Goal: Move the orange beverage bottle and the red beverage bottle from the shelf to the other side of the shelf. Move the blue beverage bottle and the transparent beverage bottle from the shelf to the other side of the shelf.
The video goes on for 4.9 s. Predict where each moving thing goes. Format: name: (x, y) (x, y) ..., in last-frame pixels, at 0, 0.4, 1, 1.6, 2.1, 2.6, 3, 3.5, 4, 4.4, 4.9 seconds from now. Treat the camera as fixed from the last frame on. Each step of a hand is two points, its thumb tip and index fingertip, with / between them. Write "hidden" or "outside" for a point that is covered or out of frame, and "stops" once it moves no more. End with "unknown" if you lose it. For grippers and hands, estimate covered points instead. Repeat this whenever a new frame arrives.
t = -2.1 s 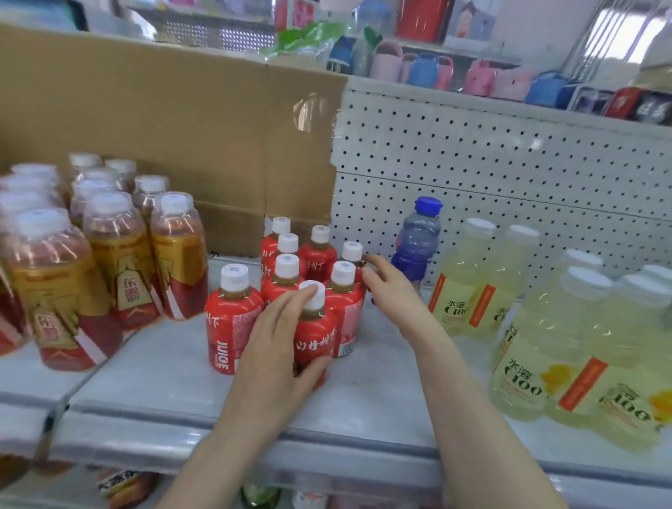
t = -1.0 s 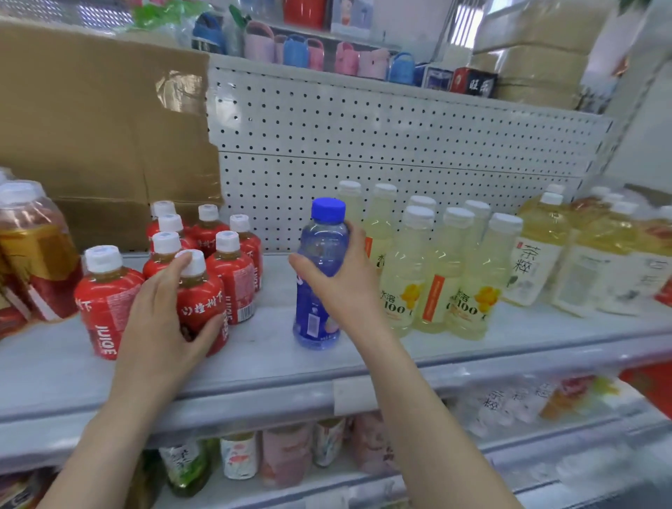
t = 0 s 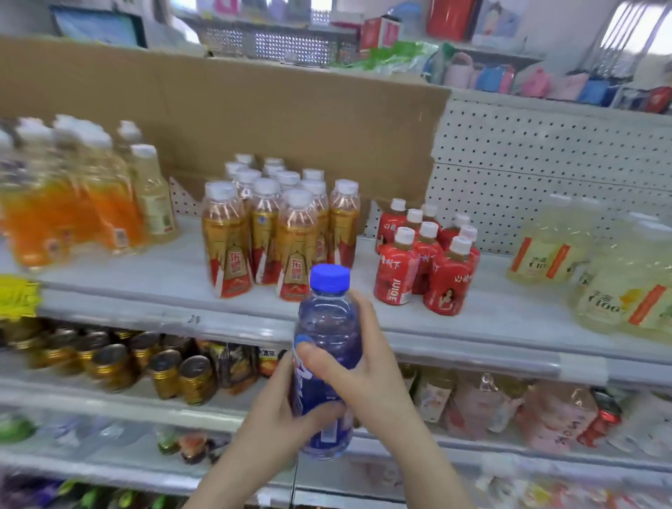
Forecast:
blue drink bottle: (327, 362) (185, 312) outside outside outside outside outside stops
pale lemon drink bottle: (154, 196) (154, 196) (154, 196) (144, 222) (21, 201) outside (10, 209) (23, 195) (35, 197) (39, 214) (48, 215)
pale lemon drink bottle: hidden hidden hidden (32, 171) (32, 171) (32, 171) (32, 171) (32, 171) (33, 183) outside outside
left hand: (347, 410)/(326, 343) (215, 348)/(186, 303) outside outside outside outside outside (50, 141)/(29, 127) (32, 138)/(24, 134) outside outside
right hand: (299, 351)/(327, 291) (280, 239)/(303, 204) (133, 166)/(166, 156) (123, 191)/(146, 191) outside/(25, 167) outside/(14, 173) outside/(25, 175) (19, 164)/(39, 166) (36, 168)/(57, 171) (40, 188)/(60, 189) (30, 224)/(69, 204)

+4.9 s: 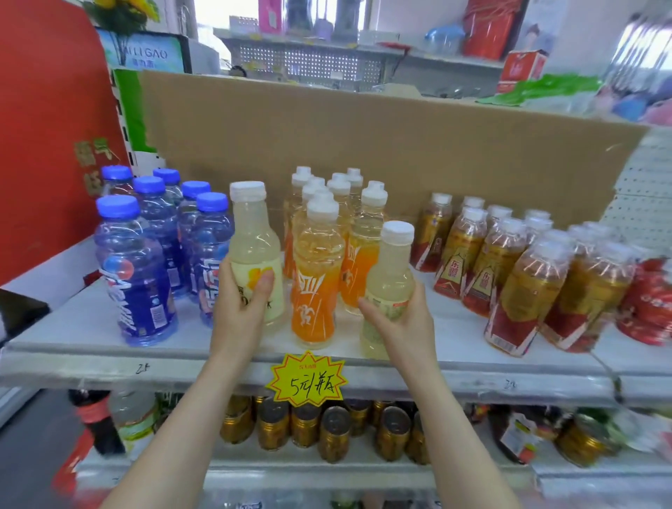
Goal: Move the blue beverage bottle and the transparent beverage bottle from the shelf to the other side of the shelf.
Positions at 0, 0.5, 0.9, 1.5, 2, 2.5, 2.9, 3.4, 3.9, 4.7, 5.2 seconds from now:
pale lemon drink bottle: (387, 291) (512, 396) outside outside outside outside outside outside outside hidden hidden
pale lemon drink bottle: (255, 255) (385, 354) (655, 476) outside outside outside outside outside outside hidden hidden
left hand: (273, 270)/(252, 252) (389, 351)/(386, 332) outside/(635, 449) outside outside outside outside outside outside (419, 469)/(393, 433) (150, 286)/(87, 246)
right hand: (357, 300)/(390, 274) (503, 369)/(504, 356) outside outside outside outside outside outside outside (426, 338)/(402, 310) (207, 257)/(212, 206)

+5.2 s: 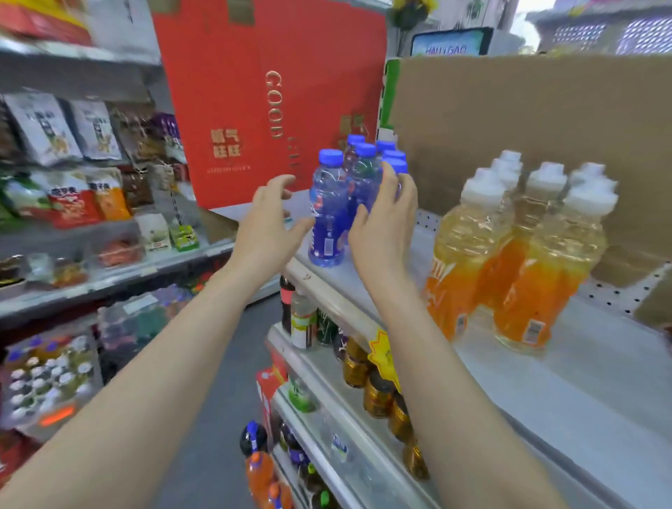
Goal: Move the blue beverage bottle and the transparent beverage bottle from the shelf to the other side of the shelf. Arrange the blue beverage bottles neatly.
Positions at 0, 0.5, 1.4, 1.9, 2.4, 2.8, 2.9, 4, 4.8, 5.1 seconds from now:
blue drink bottle: (397, 189) (379, 216) (330, 165) (330, 165) (330, 165) (330, 165) (330, 165) (330, 165) (313, 186) (312, 186)
blue drink bottle: (329, 208) (322, 204) (300, 198) (297, 196) (295, 193) (299, 195) (301, 196) (312, 186) (308, 183) (305, 183)
blue drink bottle: hidden (346, 184) (311, 171) (296, 141) stops
blue drink bottle: (363, 189) (363, 189) (363, 189) (360, 195) (341, 186) (341, 185) (342, 185) (350, 191) (351, 163) (351, 163)
left hand: (314, 213)/(294, 174) (338, 184)/(328, 155) (312, 184)/(309, 155) (312, 181)/(306, 154) (307, 179)/(307, 154) (311, 207)/(296, 161) (312, 210)/(296, 165) (326, 173)/(325, 143) stops
right hand: (365, 210)/(386, 169) (390, 185)/(419, 160) (328, 148)/(336, 140) (380, 160)/(394, 155) (359, 157)/(372, 146) (354, 164)/(366, 142) (354, 162)/(367, 142) (354, 162)/(369, 142) (331, 169)/(356, 148) (324, 170)/(343, 144)

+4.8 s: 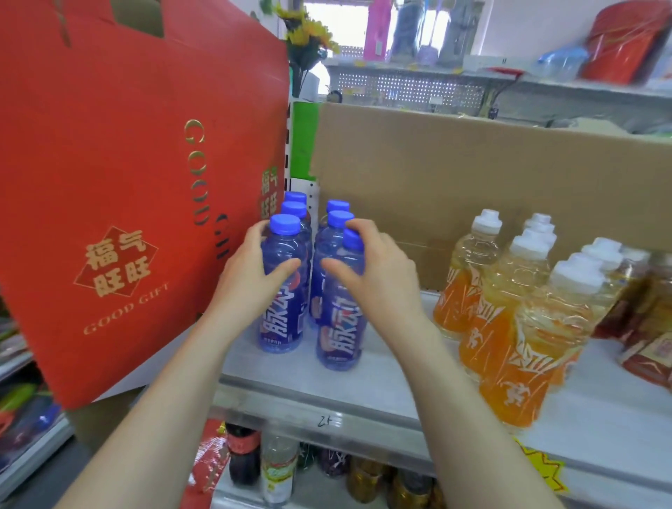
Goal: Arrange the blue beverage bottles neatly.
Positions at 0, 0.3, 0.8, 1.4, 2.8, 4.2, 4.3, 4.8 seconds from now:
blue drink bottle: (342, 302) (321, 296) (324, 291) stops
blue drink bottle: (335, 213) (335, 213) (335, 213) (357, 248) stops
blue drink bottle: (296, 203) (296, 203) (296, 203) (296, 203) (310, 216) (307, 209) stops
left hand: (296, 260)/(278, 220) (285, 261)/(274, 215) (294, 242)/(265, 199) (335, 261)/(318, 225) (309, 191)/(312, 192) (289, 277)/(269, 224) (329, 284)/(316, 237) (560, 348)/(518, 282)
right hand: (323, 259)/(344, 224) (308, 261)/(325, 222) (366, 193)/(360, 180) (352, 216)/(347, 200) (313, 274)/(334, 222) (406, 286)/(434, 243) (547, 302)/(574, 266) (551, 266)/(546, 240)

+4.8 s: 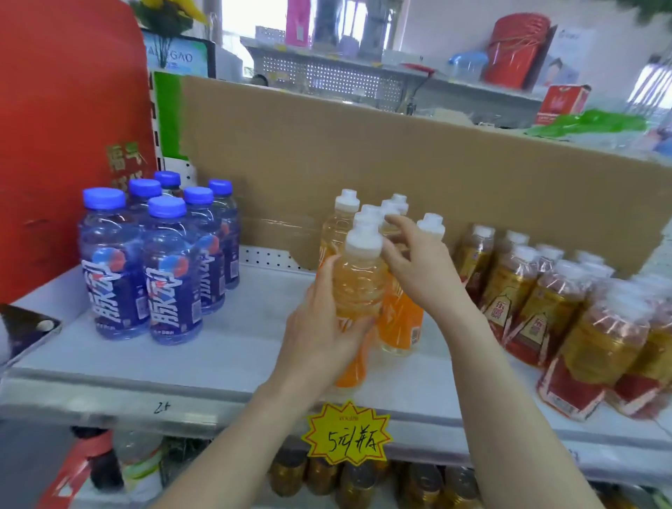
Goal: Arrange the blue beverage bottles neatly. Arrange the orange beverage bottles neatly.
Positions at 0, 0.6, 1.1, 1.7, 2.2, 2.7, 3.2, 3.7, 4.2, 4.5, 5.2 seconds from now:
orange sports drink bottle: (354, 310) (264, 290) (265, 293) (323, 284) (321, 284) (334, 279) (333, 280) (329, 281) (323, 283) (325, 283) (336, 285)
orange sports drink bottle: (362, 226) (334, 273) (329, 270) (345, 223) stops
orange sports drink bottle: (410, 299) (410, 299) (410, 299) (415, 284) (375, 292) (369, 291) stops
orange sports drink bottle: (391, 226) (391, 226) (391, 226) (391, 226) (391, 226) (391, 226) (391, 226) (387, 257) (375, 264) stops
orange sports drink bottle: (400, 207) (400, 207) (400, 207) (400, 207) (400, 207) (400, 207) (392, 226) (376, 243) stops
gold and red energy drink bottle: (593, 357) (593, 357) (593, 357) (593, 357) (593, 357) (593, 357) (593, 357) (593, 357) (593, 357) (593, 357) (612, 359)
left hand: (377, 312)/(344, 254) (282, 295)/(250, 238) (283, 299)/(255, 243) (342, 289)/(317, 237) (329, 303)/(313, 240) (357, 260)/(324, 208) (337, 250)/(318, 222) (337, 257)/(320, 231) (332, 269)/(313, 235) (338, 272)/(314, 235) (663, 358)/(602, 290)
right hand: (378, 238)/(381, 215) (334, 239)/(350, 223) (327, 247)/(346, 224) (410, 253)/(441, 231) (380, 273)/(388, 237) (427, 212)/(430, 203) (378, 203)/(366, 207) (385, 232)/(381, 228) (373, 258)/(384, 236) (392, 265)/(398, 246) (660, 304)/(665, 286)

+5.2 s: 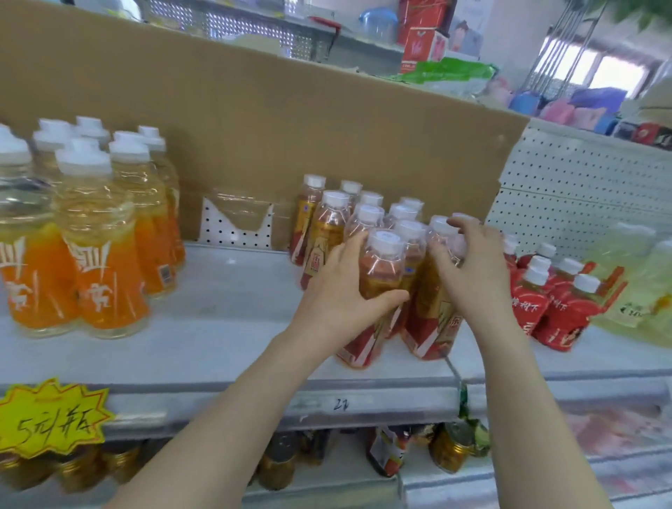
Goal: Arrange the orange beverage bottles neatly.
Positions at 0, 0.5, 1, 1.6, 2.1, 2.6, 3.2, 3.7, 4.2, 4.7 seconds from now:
gold and red energy drink bottle: (372, 299) (277, 291) (265, 283) (293, 307) stops
gold and red energy drink bottle: (438, 299) (387, 310) (331, 288) (352, 308) stops
gold and red energy drink bottle: (324, 239) (324, 239) (324, 239) (324, 239) (328, 231) (289, 235) (305, 228) (303, 223) stops
gold and red energy drink bottle: (360, 231) (360, 231) (360, 231) (360, 231) (362, 235) (338, 239) (345, 238) stops
gold and red energy drink bottle: (407, 268) (407, 268) (407, 268) (407, 268) (407, 268) (407, 268) (399, 263) (415, 165) (325, 207) (324, 204)
left hand: (409, 292)/(371, 227) (314, 271)/(278, 225) (278, 260)/(265, 222) (303, 225)/(307, 209) (346, 204)/(350, 192) (303, 211)/(311, 198) (309, 206)/(320, 196) (306, 205)/(316, 191) (296, 201)/(315, 220) (323, 202)/(325, 180)
right hand: (434, 240)/(448, 222) (375, 268)/(402, 235) (339, 235)/(337, 219) (379, 218)/(374, 217) (362, 212)/(358, 200) (325, 212)/(350, 208) (389, 245)/(387, 225) (416, 113)/(427, 95) (307, 202)/(321, 192) (351, 205)/(349, 193)

